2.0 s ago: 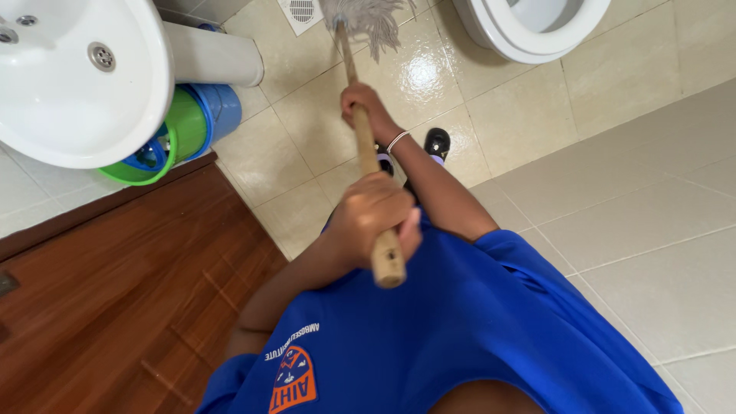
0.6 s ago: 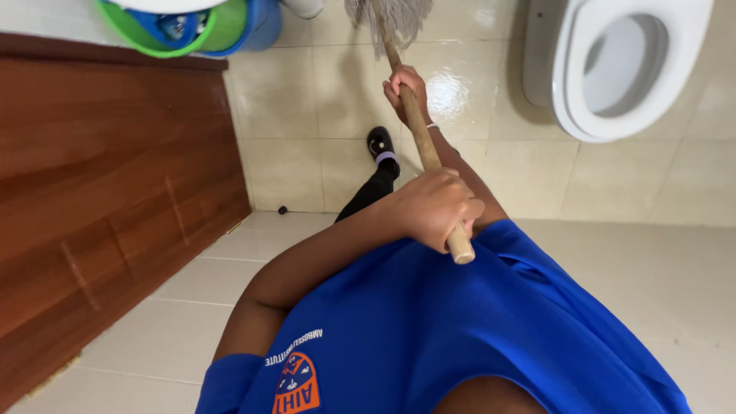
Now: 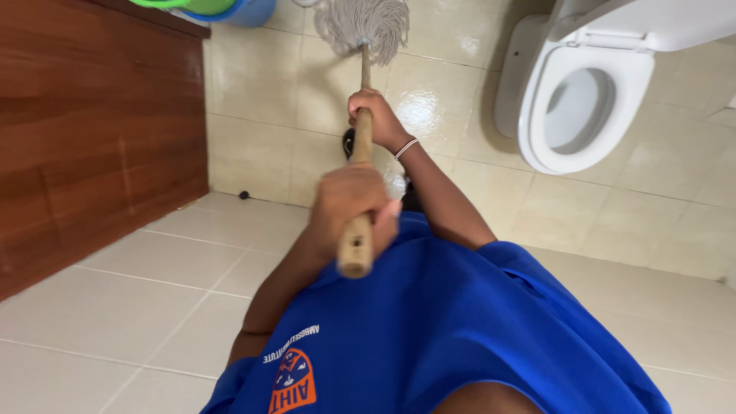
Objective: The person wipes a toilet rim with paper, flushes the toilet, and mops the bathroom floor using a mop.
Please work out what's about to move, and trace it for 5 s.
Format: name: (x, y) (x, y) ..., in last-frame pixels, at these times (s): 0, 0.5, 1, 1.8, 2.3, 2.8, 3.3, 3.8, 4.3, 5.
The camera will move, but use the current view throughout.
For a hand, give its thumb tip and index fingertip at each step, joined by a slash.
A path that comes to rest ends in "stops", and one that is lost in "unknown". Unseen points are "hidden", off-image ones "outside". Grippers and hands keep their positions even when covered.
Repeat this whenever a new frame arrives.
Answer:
string mop with wooden handle: (363, 124) (453, 133) (443, 134) (303, 158) (313, 173) (286, 167) (210, 186) (191, 251) (237, 279) (352, 293)
left hand: (397, 207)/(374, 217) (467, 195)/(452, 208) (447, 195)/(431, 204) (352, 218)/(336, 235) (317, 247)/(310, 266) (264, 256)/(257, 270) (229, 252)/(218, 265) (199, 288)/(190, 309) (234, 325)/(240, 347) (357, 391)/(381, 399)
right hand: (351, 116)/(363, 116) (435, 121)/(443, 119) (434, 109)/(444, 110) (297, 141)/(307, 138) (323, 155)/(327, 156) (310, 148)/(315, 145) (233, 168)/(234, 166) (223, 235)/(218, 230) (266, 256)/(260, 251) (363, 258)/(359, 256)

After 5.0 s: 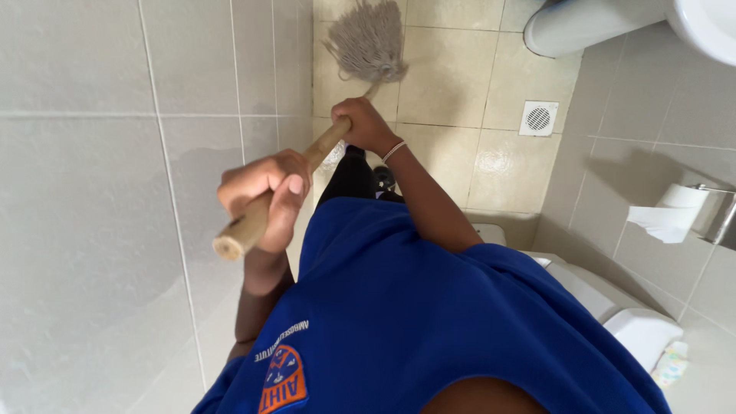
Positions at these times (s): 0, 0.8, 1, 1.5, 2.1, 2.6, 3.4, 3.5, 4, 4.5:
string mop with wooden handle: (338, 130) (446, 189) (406, 204) (351, 193) (294, 266) (280, 313) (380, 301) (377, 308) (378, 307) (348, 309)
left hand: (302, 171)/(283, 203) (425, 259)/(404, 263) (388, 288)/(361, 292) (387, 308)/(368, 308) (304, 373)/(285, 389) outside (338, 380)/(327, 386) (337, 388)/(325, 394) outside outside
right hand: (339, 130)/(342, 126) (440, 168)/(445, 173) (405, 177)/(411, 183) (343, 160)/(351, 163) (302, 225)/(307, 224) (290, 266)/(300, 262) (389, 257)/(391, 259) (387, 261)/(389, 264) (380, 242)/(383, 253) (342, 253)/(349, 259)

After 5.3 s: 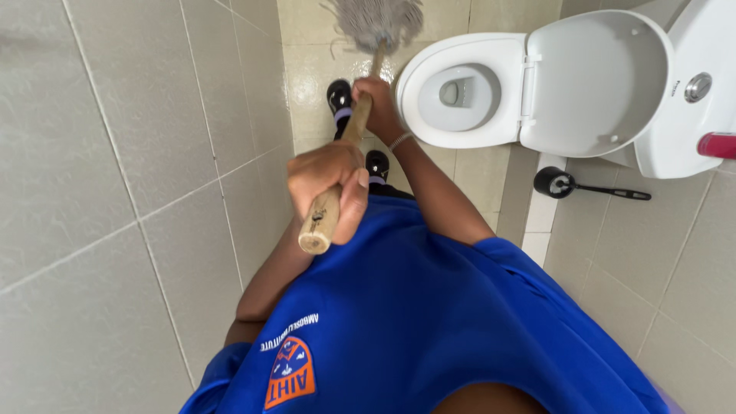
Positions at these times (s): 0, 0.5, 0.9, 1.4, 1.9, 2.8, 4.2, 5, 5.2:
string mop with wooden handle: (361, 113) (336, 166) (320, 128) (291, 136) (323, 179) (304, 237) (351, 276) (382, 287) (357, 298)
left hand: (360, 170)/(345, 190) (329, 237)/(311, 254) (357, 223)/(343, 228) (305, 217)/(292, 233) (306, 255)/(296, 277) (286, 340)/(269, 359) (290, 365)/(284, 366) (338, 356)/(321, 353) (310, 399)/(290, 398)
right hand: (354, 100)/(365, 101) (329, 155)/(344, 149) (305, 107)/(319, 110) (281, 120)/(297, 119) (320, 168)/(331, 162) (309, 200)/(317, 201) (358, 235)/(358, 238) (384, 248)/(392, 255) (353, 247)/(365, 256)

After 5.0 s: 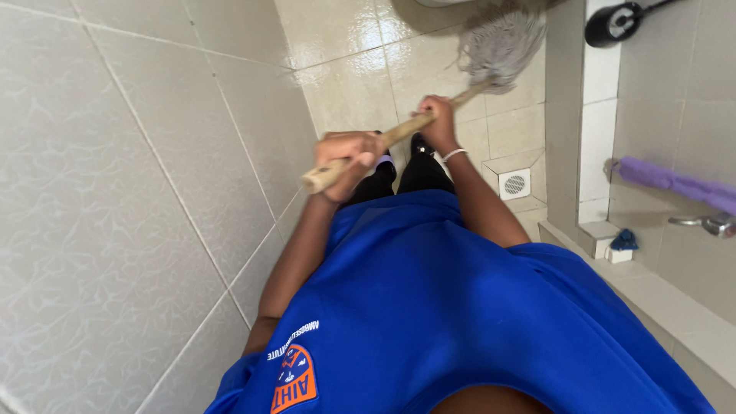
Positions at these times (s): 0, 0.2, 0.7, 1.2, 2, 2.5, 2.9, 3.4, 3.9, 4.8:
string mop with wooden handle: (419, 122) (388, 122) (368, 157) (395, 230) (498, 214) (510, 220) (516, 246) (484, 259) (493, 267) (441, 292)
left hand: (372, 154)/(351, 169) (340, 177)/(315, 193) (426, 255)/(408, 265) (439, 325)/(424, 345) (499, 297)/(486, 303) (511, 286)/(492, 291) (545, 329)/(521, 330) (569, 376)/(556, 379) (518, 367)/(498, 373) (444, 398)/(422, 404)
right hand: (413, 114)/(424, 116) (375, 110)/(392, 114) (338, 136)/(356, 136) (372, 198)/(383, 195) (479, 177)/(487, 178) (487, 182)/(502, 185) (477, 198)/(492, 206) (430, 209)/(445, 213) (455, 223)/(462, 227) (414, 241)/(429, 249)

